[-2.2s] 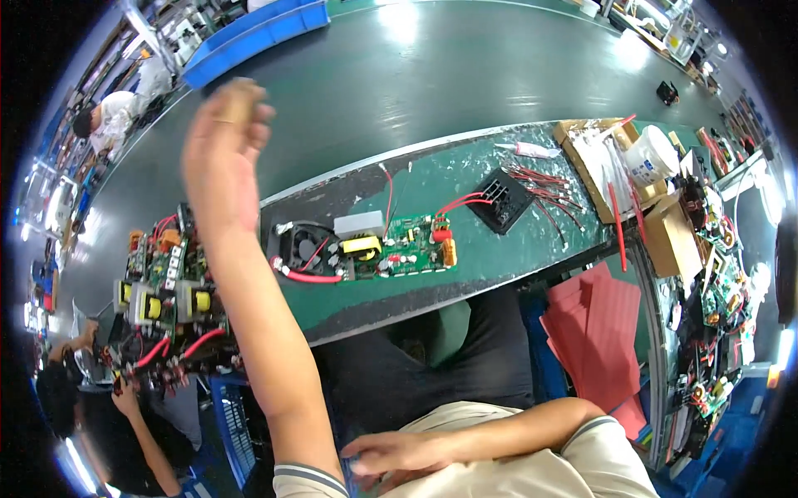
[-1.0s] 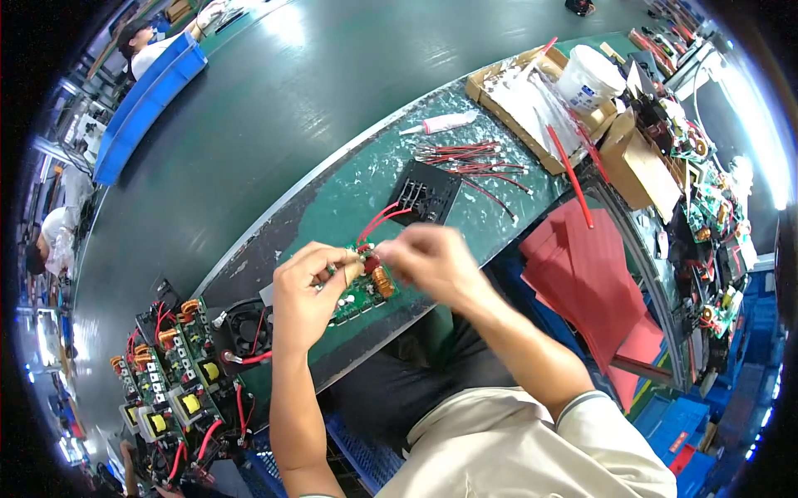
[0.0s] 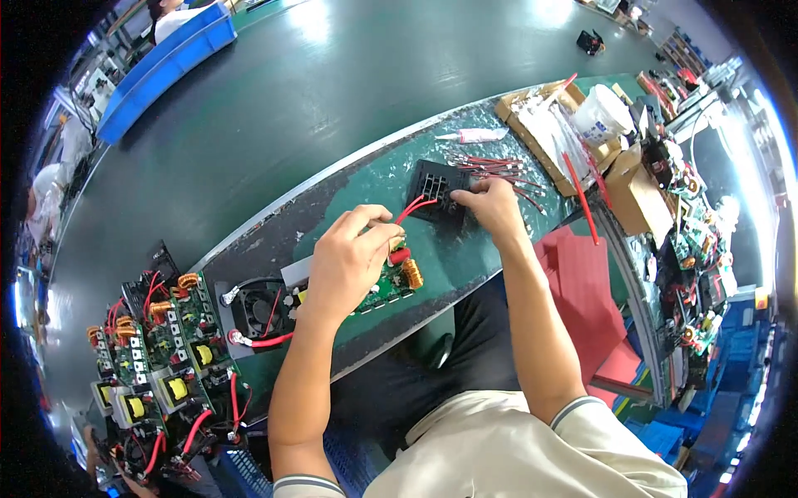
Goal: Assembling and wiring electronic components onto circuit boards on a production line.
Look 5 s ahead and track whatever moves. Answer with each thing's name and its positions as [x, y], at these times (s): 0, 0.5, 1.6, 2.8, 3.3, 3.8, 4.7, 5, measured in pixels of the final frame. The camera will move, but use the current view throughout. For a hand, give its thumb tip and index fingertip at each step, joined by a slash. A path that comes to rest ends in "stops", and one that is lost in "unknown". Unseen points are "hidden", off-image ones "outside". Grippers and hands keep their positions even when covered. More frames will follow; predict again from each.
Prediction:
black socket panel: [440, 193] [449, 188] [445, 204] [459, 185] [406, 187] [404, 186] [416, 185] [413, 179]
left hand: [392, 240]/[397, 230] [394, 248]/[400, 220] [382, 233]/[383, 223] [395, 241]/[402, 230] [374, 236]/[384, 222] [375, 235]/[382, 223] [379, 225]/[360, 181] [394, 251]/[374, 181]
right hand: [458, 196]/[473, 190] [344, 248]/[340, 207] [456, 224]/[448, 168] [455, 209]/[464, 190] [406, 230]/[401, 218] [407, 231]/[402, 210] [427, 221]/[439, 221] [401, 241]/[405, 229]

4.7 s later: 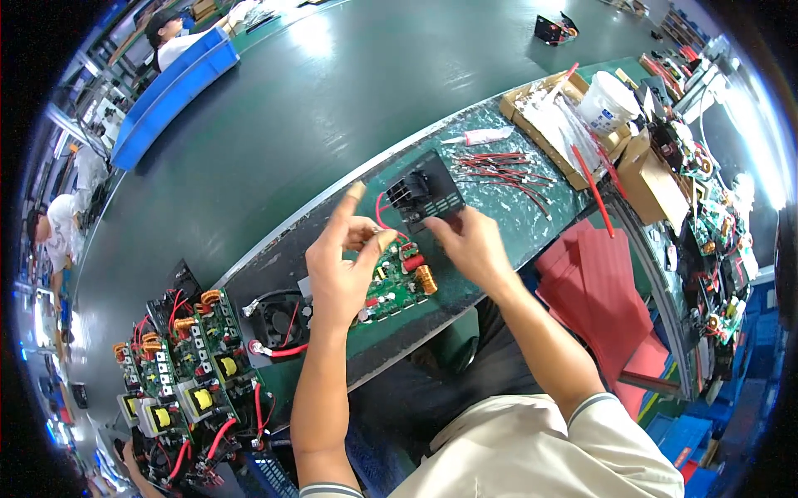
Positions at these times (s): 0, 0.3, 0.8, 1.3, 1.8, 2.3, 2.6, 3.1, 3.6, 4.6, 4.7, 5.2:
green circuit board assembly: [384, 286] [384, 286] [384, 286] [384, 286] [384, 286] [384, 286] [384, 286] [373, 282] [382, 272] [367, 259] stops
black socket panel: [424, 190] [417, 186] [409, 188] [384, 196] [384, 194] [381, 199] [387, 177] stops
red-handled brush: [594, 190] [594, 190] [594, 190] [594, 190] [594, 190] [594, 190] [594, 190] [594, 190] [594, 190] [615, 148] stops
left hand: [388, 233]/[365, 193] [405, 257]/[379, 191] [382, 236]/[382, 222] [377, 237]/[378, 224] [374, 238]/[379, 225] [378, 235]/[377, 223] [391, 309]/[360, 247] [391, 312]/[358, 254] [390, 307]/[359, 248] [306, 238]/[294, 215] [312, 236]/[300, 214] [312, 236]/[300, 216]
right hand: [437, 225]/[450, 225] [410, 248]/[414, 236] [420, 219]/[431, 204] [403, 230]/[398, 208] [406, 231]/[399, 207] [404, 233]/[401, 215] [427, 266]/[428, 219] [415, 309]/[407, 234] [414, 299]/[412, 234] [580, 137]/[581, 134] [576, 138]/[578, 136] [583, 142]/[581, 141]

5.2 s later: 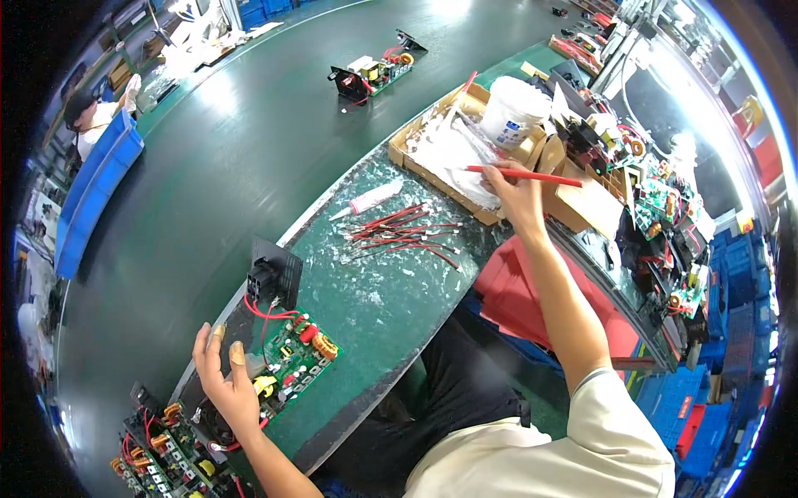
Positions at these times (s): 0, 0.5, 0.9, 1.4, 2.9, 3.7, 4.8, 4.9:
green circuit board assembly: [287, 361] [287, 361] [287, 361] [287, 368] [285, 371] [285, 372] [182, 357] [166, 353]
black socket panel: [276, 274] [276, 274] [276, 274] [276, 274] [276, 274] [276, 274] [251, 270] [242, 282]
red-handled brush: [524, 176] [521, 185] [552, 199] [405, 423] [371, 377] [371, 413] [489, 212] [476, 189]
left hand: [234, 348]/[218, 331] [234, 348]/[221, 331] [254, 347]/[233, 327] [281, 347]/[254, 322] [269, 340]/[247, 311] [269, 342]/[245, 310] [115, 351]/[74, 328] [99, 343]/[60, 320]
right hand: [489, 167]/[487, 164] [486, 182]/[481, 172] [515, 190]/[508, 174] [375, 383]/[362, 378] [351, 349]/[333, 343] [331, 398]/[315, 403] [492, 201]/[477, 182] [487, 210]/[471, 193]

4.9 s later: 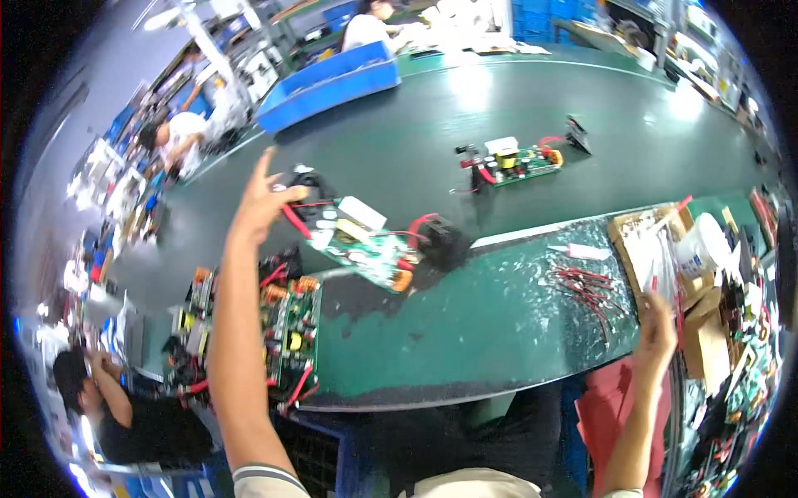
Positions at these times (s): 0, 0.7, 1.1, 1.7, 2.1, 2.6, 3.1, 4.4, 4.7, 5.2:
green circuit board assembly: [357, 244] [265, 236] stops
black socket panel: [443, 243] [300, 172] stops
red-handled brush: [653, 293] [650, 318] stops
green circuit board assembly: [516, 163] [516, 163] [497, 170] [463, 246] [461, 362] [458, 360] [465, 362] [467, 360] stops
black fan panel with terminals: [474, 168] [474, 168] [451, 171] [365, 204] [430, 293] [436, 295] [458, 293] [471, 287] [456, 310] [456, 305]
left hand: [305, 193]/[269, 150] [439, 155]/[402, 148] [438, 168]/[404, 149] [338, 178]/[337, 143] [415, 278]/[433, 234] [402, 281]/[392, 243] [429, 308]/[427, 264] [455, 278]/[454, 260] [440, 347]/[446, 288] [443, 345]/[431, 276]
right hand: [651, 313]/[650, 293] [437, 252]/[431, 246] [409, 348]/[368, 352] [523, 383]/[502, 377] [514, 452]/[505, 442] [496, 308]/[503, 275] [474, 306]/[480, 285] [485, 306]/[493, 278] [482, 277]/[464, 265] [478, 271]/[469, 262]

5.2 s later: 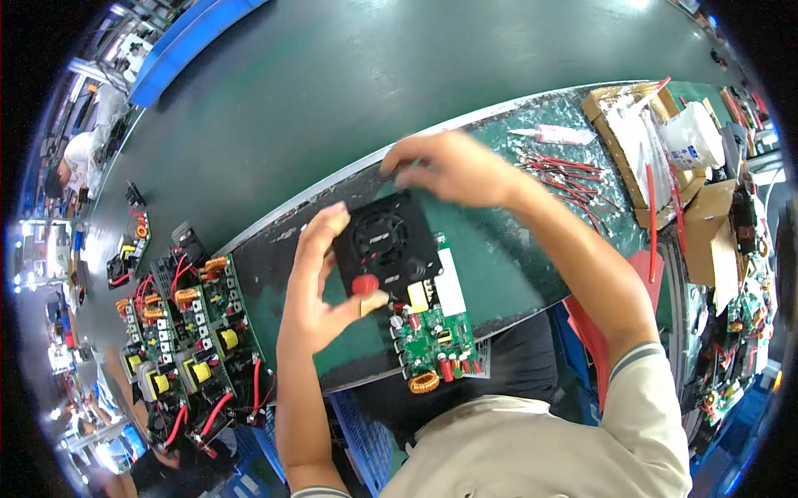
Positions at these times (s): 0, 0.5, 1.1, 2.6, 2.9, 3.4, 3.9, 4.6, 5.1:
green circuit board assembly: [430, 321] [422, 320] [422, 320] [422, 320] [422, 320] [422, 320] [422, 320] [433, 303] [437, 300]
black fan panel with terminals: [387, 243] [396, 214] [396, 214] [396, 231] [389, 243] [392, 245] [394, 243] [374, 246] [385, 200]
left hand: [386, 302]/[340, 211] [319, 213]/[305, 181] outside [391, 270]/[394, 229] [390, 298]/[389, 254] [395, 302]/[399, 278] [391, 298]/[403, 280] [365, 235]/[373, 223] [349, 155]/[357, 168]
right hand: [409, 182]/[393, 173] [485, 458]/[473, 457] [535, 391]/[493, 400] [370, 187]/[335, 193] [341, 207]/[327, 215] [341, 224]/[321, 229] [330, 234]/[309, 254] [432, 157]/[421, 164] [448, 198]/[438, 204]

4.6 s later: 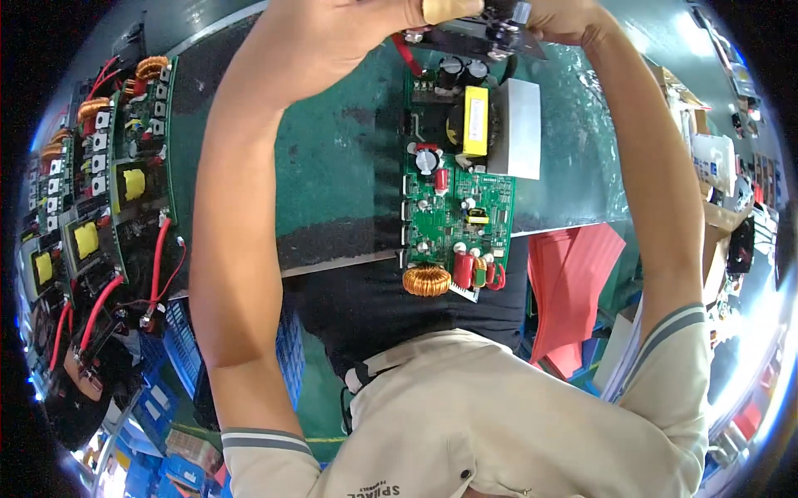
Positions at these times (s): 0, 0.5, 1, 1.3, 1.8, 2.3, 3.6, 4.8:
green circuit board assembly: [461, 174] [463, 174] [467, 186] [512, 146] [513, 150] [519, 145] [503, 177] [505, 183]
black fan panel with terminals: [480, 31] [457, 14] [452, 65] [430, 50] [434, 58] [437, 57] [417, 50] [421, 57]
left hand: [491, 3]/[497, 2] outside [442, 27]/[450, 27] [442, 3]/[447, 17] [450, 3]/[443, 18] [446, 1]/[447, 21] [444, 135]/[463, 15] [473, 134]/[481, 50]
right hand: [499, 22]/[479, 24] [505, 67]/[489, 68] [498, 91]/[479, 82] [494, 91]/[472, 90] [498, 100]/[475, 103] [493, 90]/[484, 81] [487, 109]/[477, 98] [491, 109]/[488, 104]

